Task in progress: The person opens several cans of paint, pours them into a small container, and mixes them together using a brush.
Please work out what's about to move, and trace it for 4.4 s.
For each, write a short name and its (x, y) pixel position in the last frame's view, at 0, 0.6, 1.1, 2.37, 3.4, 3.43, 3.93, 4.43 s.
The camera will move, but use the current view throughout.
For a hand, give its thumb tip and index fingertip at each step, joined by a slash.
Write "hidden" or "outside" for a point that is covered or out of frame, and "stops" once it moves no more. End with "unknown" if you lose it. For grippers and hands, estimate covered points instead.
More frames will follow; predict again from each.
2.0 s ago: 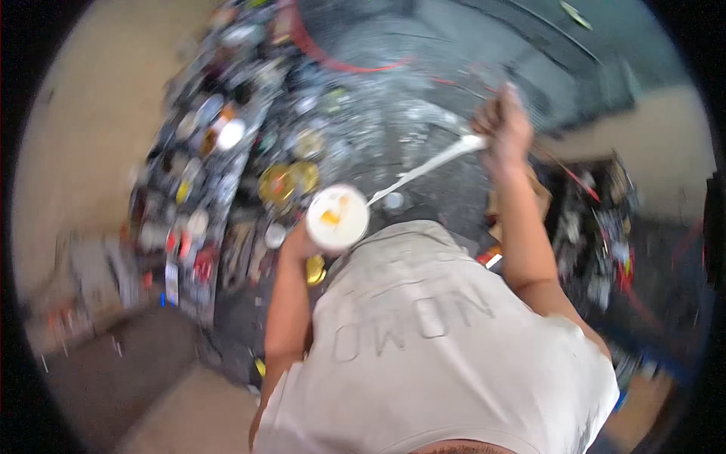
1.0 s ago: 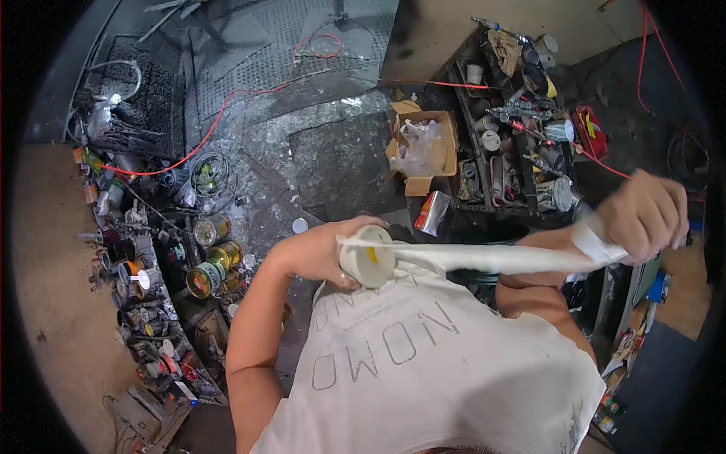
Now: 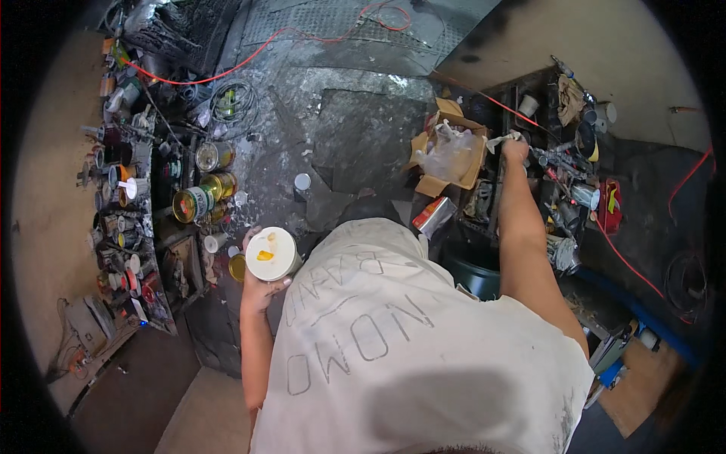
white plastic tub of amber paint: (278, 258) (284, 253) (308, 229) (393, 218) (268, 216) (265, 214) (193, 271) (142, 263)
white lid with yellow paint spots: (270, 253) (278, 249) (307, 225) (399, 214) (268, 210) (265, 206) (191, 268) (130, 271)
strip of white masking tape: (500, 140) (493, 161) (483, 152) (447, 145) hidden hidden hidden hidden
left hand: (292, 282)/(260, 234) (297, 281)/(267, 226) (319, 258)/(301, 190) (391, 246)/(404, 177) (295, 238)/(245, 188) (291, 239)/(243, 185) (194, 308)/(174, 273) (142, 281)/(122, 261)
right hand: (508, 136)/(508, 131) (508, 155)/(506, 150) (502, 137)/(503, 130) (488, 153)/(492, 149) (341, 192)/(337, 150) (323, 207)/(316, 158) (224, 284)/(188, 244) (156, 273)/(147, 245)

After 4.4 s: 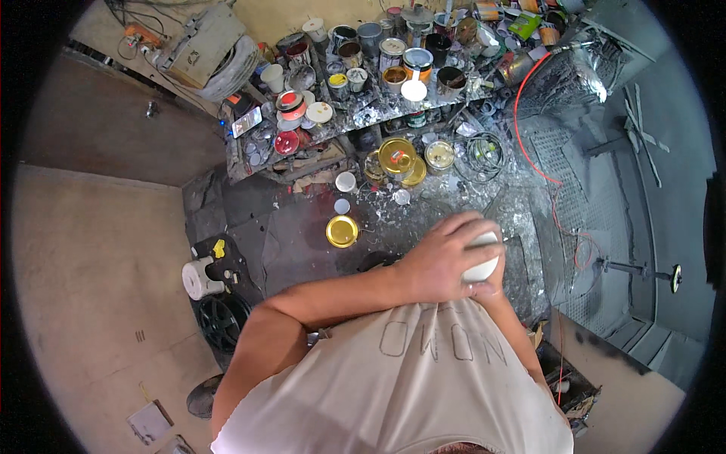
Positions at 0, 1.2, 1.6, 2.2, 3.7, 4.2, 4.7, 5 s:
white plastic tub of amber paint: (480, 263) (482, 87) (462, 87) (456, 71) (479, 62) (476, 56) (470, 66) (473, 60)
white lid with yellow paint spots: (480, 257) (480, 84) (469, 63) (409, 52) (382, 95) (420, 60) (415, 71) (432, 56)
left hand: (486, 294)/(501, 254) (483, 111)/(498, 89) (487, 84)/(479, 70) (376, 48)/(394, 37) (354, 97)/(369, 88) (397, 54)/(413, 51) (396, 64)/(409, 61) (437, 46)/(431, 47)
right hand: (452, 265)/(467, 230) (477, 111)/(452, 80) (463, 109)/(434, 83) (454, 90)/(445, 61) (471, 74)/(475, 58) (471, 70)/(474, 51) (472, 78)/(473, 57) (469, 72)/(472, 54)

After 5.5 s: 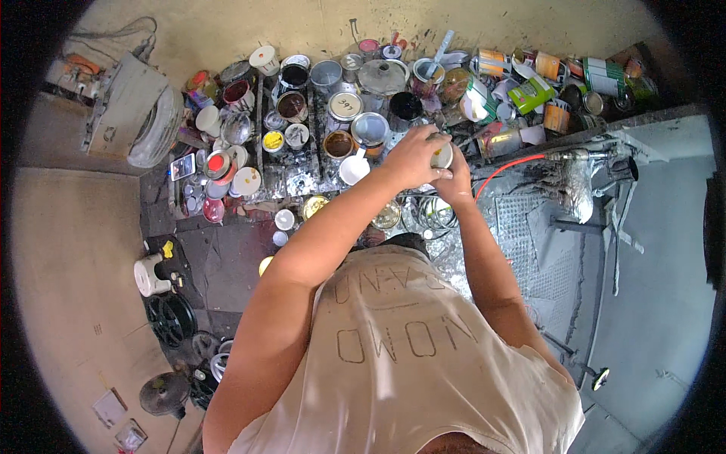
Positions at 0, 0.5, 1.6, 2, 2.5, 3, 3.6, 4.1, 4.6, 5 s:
white plastic tub of amber paint: (442, 158) (443, 154) (443, 169) (382, 185) (302, 187) (291, 187) stops
white lid with yellow paint spots: (439, 153) (442, 149) (438, 168) (381, 182) (301, 184) (290, 185) stops
left hand: (447, 178)/(448, 137) (430, 147)/(406, 140) (435, 161)/(422, 161) (384, 190)/(380, 178) (306, 191)/(308, 191) (283, 200)/(288, 203) (279, 286)/(289, 289) (293, 285)/(304, 285) (329, 299)/(333, 303) (321, 297)/(317, 293)
right hand: (425, 173)/(442, 141) (424, 169)/(444, 142) (454, 149)/(438, 151) (411, 170)/(404, 166) (422, 215)/(427, 211) (436, 154)/(437, 161) (414, 165)/(417, 159) (417, 159)/(419, 152) (418, 158)/(419, 153) (420, 160)/(422, 157)

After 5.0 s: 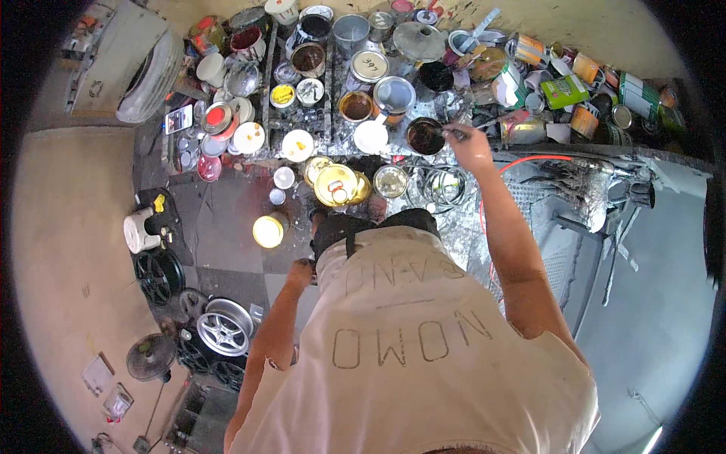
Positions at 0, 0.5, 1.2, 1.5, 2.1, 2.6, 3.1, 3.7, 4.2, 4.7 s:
open metal can of dark brown paint: (425, 136) (425, 136) (429, 144) (419, 156) (405, 151) (404, 164) (392, 184) (396, 156) (400, 149) (386, 157)
long paint-stained stirring stick: (456, 134) (445, 140) (457, 155) (464, 184) (485, 210) (476, 217) (439, 212) (495, 194) (502, 199) (477, 190)
left hand: (318, 266)/(314, 260) (402, 194)/(392, 161) (431, 166)/(417, 132) (413, 179)/(403, 131) (391, 175)/(390, 115) (391, 192)/(387, 132) (390, 214)/(376, 158) (385, 183)/(377, 120) (395, 175)/(378, 111) (382, 183)/(362, 126)
right hand: (445, 137)/(447, 134) (438, 142)/(441, 136) (447, 158)/(448, 154) (464, 190)/(464, 182) (473, 213)/(474, 199) (456, 220)/(458, 207) (437, 210)/(435, 198) (480, 199)/(483, 181) (479, 201)/(481, 186) (472, 189)/(468, 180)

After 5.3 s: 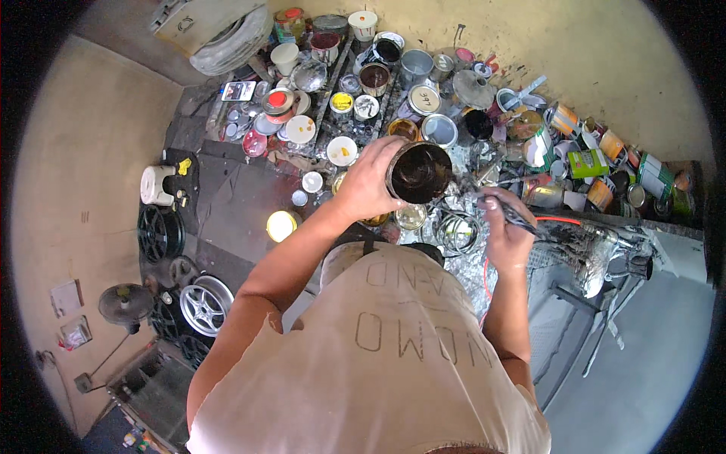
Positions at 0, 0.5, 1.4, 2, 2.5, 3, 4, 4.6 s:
open metal can of dark brown paint: (420, 173) (428, 176) (435, 183) (438, 188) (437, 180) (436, 184) (441, 210) (461, 196)
long paint-stained stirring stick: (488, 199) (496, 205) (488, 212) (494, 206) (496, 202) (517, 209) (485, 233) (547, 234)
left hand: (407, 200)/(405, 142) (411, 202)/(413, 146) (409, 209)/(417, 151) (414, 215)/(422, 156) (426, 208)/(424, 149) (433, 216)/(426, 150) (424, 233)/(428, 184) (434, 212)/(439, 162)
right hand: (487, 203)/(486, 198) (496, 206)/(491, 200) (494, 210)/(488, 205) (508, 210)/(499, 206) (555, 215)/(540, 211) (574, 234)/(568, 222) (470, 229)/(471, 222) (499, 219)/(499, 213)

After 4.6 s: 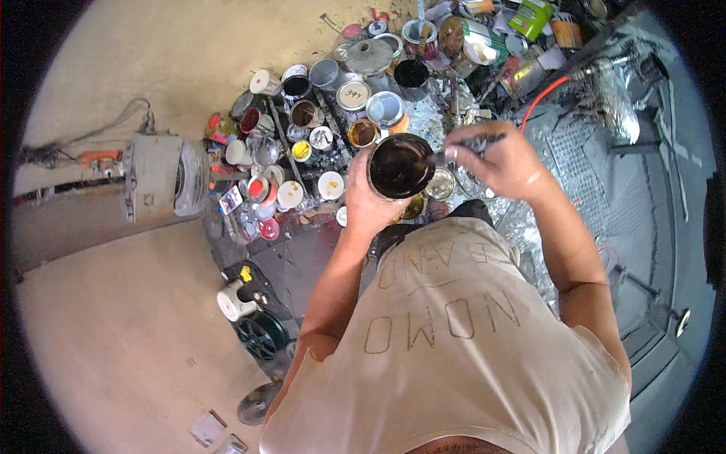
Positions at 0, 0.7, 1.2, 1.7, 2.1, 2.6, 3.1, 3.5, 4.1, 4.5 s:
open metal can of dark brown paint: (400, 166) (426, 154) (428, 119) stops
long paint-stained stirring stick: (459, 149) (457, 133) (451, 96) stops
left hand: (411, 187)/(376, 147) (444, 176)/(410, 148) (449, 137)/(415, 120) (438, 210)/(431, 195) (358, 247)/(360, 241) (320, 265)/(319, 263) (299, 250)/(299, 250) (283, 215)/(281, 210) (312, 203)/(313, 198) (316, 221)/(316, 216)
right hand: (448, 155)/(448, 149) (489, 192)/(498, 163) (540, 288)/(546, 281) (528, 230)/(532, 224) (492, 130)/(458, 146) (345, 206)/(348, 211) (319, 206)/(325, 180) (343, 207)/(357, 180) (391, 206)/(413, 187) (365, 205)/(374, 190)

